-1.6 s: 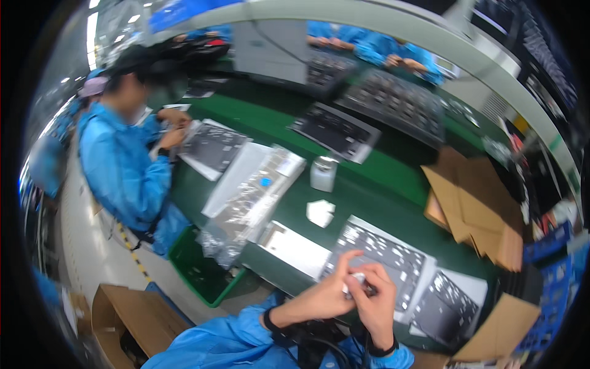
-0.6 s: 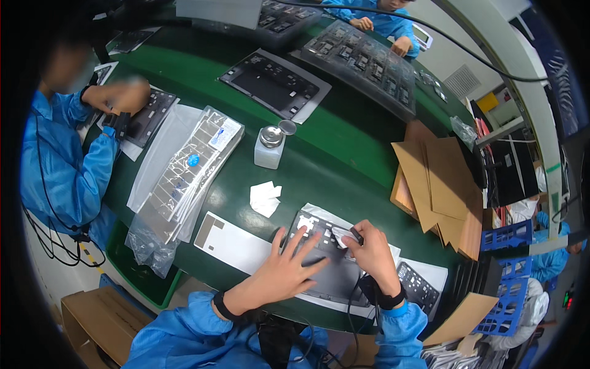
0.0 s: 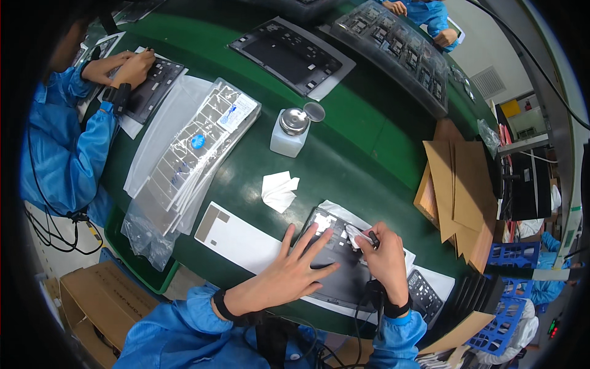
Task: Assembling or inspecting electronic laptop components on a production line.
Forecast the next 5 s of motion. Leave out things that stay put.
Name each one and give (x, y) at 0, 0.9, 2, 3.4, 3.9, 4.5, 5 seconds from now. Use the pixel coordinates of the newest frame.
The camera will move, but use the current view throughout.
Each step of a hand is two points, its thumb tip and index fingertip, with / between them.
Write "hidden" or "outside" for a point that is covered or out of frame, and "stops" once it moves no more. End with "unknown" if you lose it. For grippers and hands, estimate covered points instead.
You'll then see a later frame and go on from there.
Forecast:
black tweezers: (372, 238) (366, 238) (284, 251) (268, 220) (249, 235) (248, 236) (255, 234)
small crumpled white wipe: (355, 235) (353, 233) (228, 263) (234, 247) stops
right hand: (360, 238)/(368, 241) (357, 237)/(366, 236) (264, 237)/(272, 249) (255, 219)/(260, 215) (241, 236)/(243, 228) (240, 235)/(242, 229) (246, 232)/(248, 226)

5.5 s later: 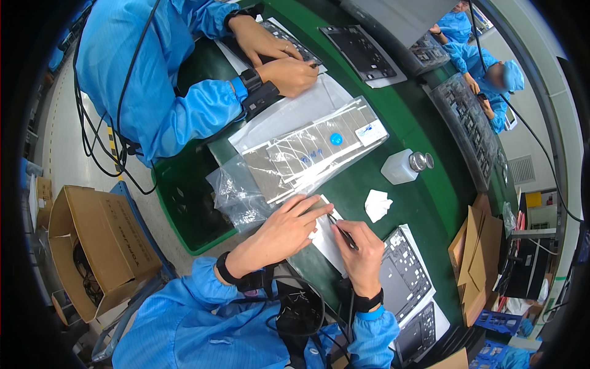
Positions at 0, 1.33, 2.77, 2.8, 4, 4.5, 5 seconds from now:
black tweezers: (344, 233) (427, 304) (426, 303) (426, 303) (425, 306) (427, 303) (431, 333)
left hand: (309, 236)/(324, 218) (402, 292)/(411, 286) (397, 290)/(412, 282) (397, 290)/(411, 282) (396, 289)/(413, 280) (396, 289)/(417, 281) (396, 283)/(419, 281)
right hand: (337, 230)/(341, 226) (423, 301)/(427, 299) (422, 300)/(427, 298) (422, 300)/(427, 298) (421, 304)/(425, 302) (423, 299)/(427, 297) (428, 329)/(433, 329)

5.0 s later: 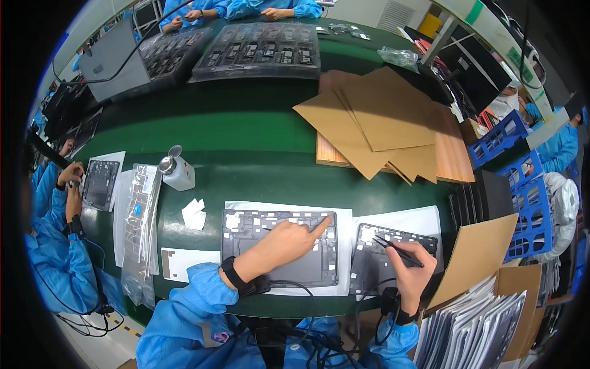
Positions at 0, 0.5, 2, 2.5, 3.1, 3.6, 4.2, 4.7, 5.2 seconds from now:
black tweezers: (398, 251) (360, 219) (356, 223) (356, 223) (356, 223) (354, 223) (364, 225) (370, 231) (391, 253)
right hand: (388, 250)/(396, 245) (350, 223)/(356, 216) (346, 225)/(350, 219) (345, 225)/(349, 219) (346, 225)/(350, 219) (345, 225)/(350, 219) (356, 227)/(361, 221) (362, 232)/(367, 226) (381, 251)/(389, 246)

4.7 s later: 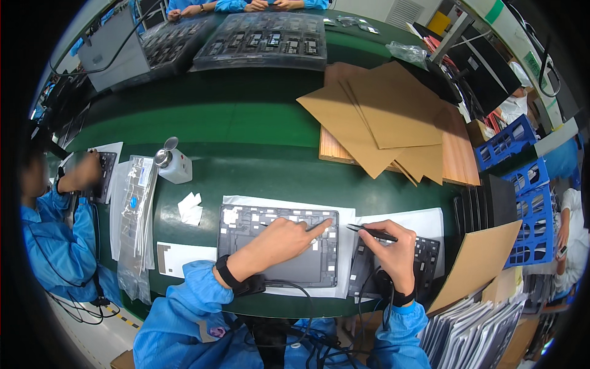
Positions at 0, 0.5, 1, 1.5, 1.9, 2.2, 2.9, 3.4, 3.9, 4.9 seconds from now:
dark gray device chassis with white liner sheet: (278, 246) (278, 246) (278, 246) (283, 240) (282, 226) (244, 124) (234, 107) (220, 107) stops
dark gray device chassis with white liner sheet: (395, 265) (395, 265) (395, 265) (395, 265) (395, 265) (395, 265) (395, 265) (395, 265) (382, 261) (271, 243)
black tweezers: (372, 232) (393, 256) (410, 280) (346, 260) (355, 258) (359, 262) (367, 272) (412, 306) (395, 277) (408, 265)
small crumpled white wipe: hidden hidden (302, 239) (254, 220) (218, 204) (167, 92) (215, 176) (272, 250) (254, 245) (225, 237)
left hand: (307, 243)/(332, 217) (301, 238)/(329, 215) (296, 237)/(311, 218) (229, 229)/(220, 224) (227, 201)/(231, 202) (180, 89)/(184, 100) (186, 93)/(187, 99) (297, 256)/(292, 270) (348, 227)/(336, 213) (231, 237)/(226, 220)
right hand: (363, 233)/(369, 227) (382, 254)/(391, 249) (399, 267)/(396, 277) (336, 268)/(352, 264) (339, 264)/(354, 264) (346, 263)/(356, 266) (358, 272)/(368, 275) (392, 297)/(382, 298) (388, 278)/(402, 273) (412, 251)/(392, 256)

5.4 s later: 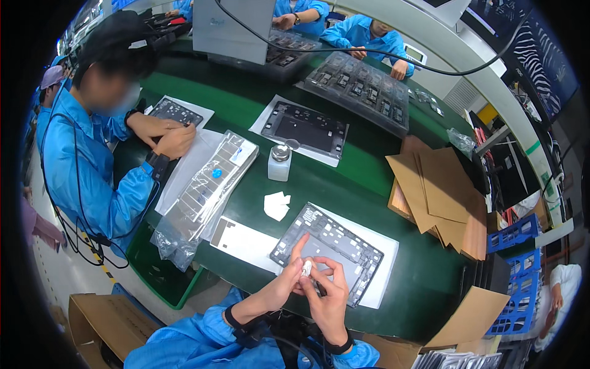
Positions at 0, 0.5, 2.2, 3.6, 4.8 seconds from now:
black tweezers: (319, 287) hidden hidden (267, 222) (254, 229)
small crumpled white wipe: (307, 268) hidden (333, 240) hidden hidden
left hand: (300, 259)/(305, 239) (289, 276)/(280, 241) (312, 285)/(323, 269) (242, 262)/(239, 245) (244, 260)/(240, 244)
right hand: (302, 278)/(306, 263) (362, 249)/(367, 236) (335, 242)/(340, 242) (250, 224)/(252, 220) (248, 232)/(248, 224)

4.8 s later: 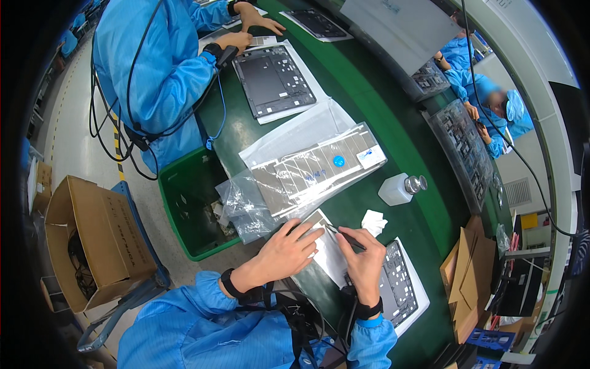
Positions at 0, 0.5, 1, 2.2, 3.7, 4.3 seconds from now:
black tweezers: (348, 237) (352, 235) (432, 327) (414, 321) (411, 322) (383, 350)
left hand: (311, 256)/(317, 239) (310, 255)/(312, 244) (342, 278)/(339, 270) (382, 308)/(400, 302) stops
right hand: (340, 237)/(344, 229) (345, 231)/(348, 227) (427, 323)/(431, 320) (410, 320)/(414, 316) (407, 320)/(412, 316) (378, 344)/(389, 343)

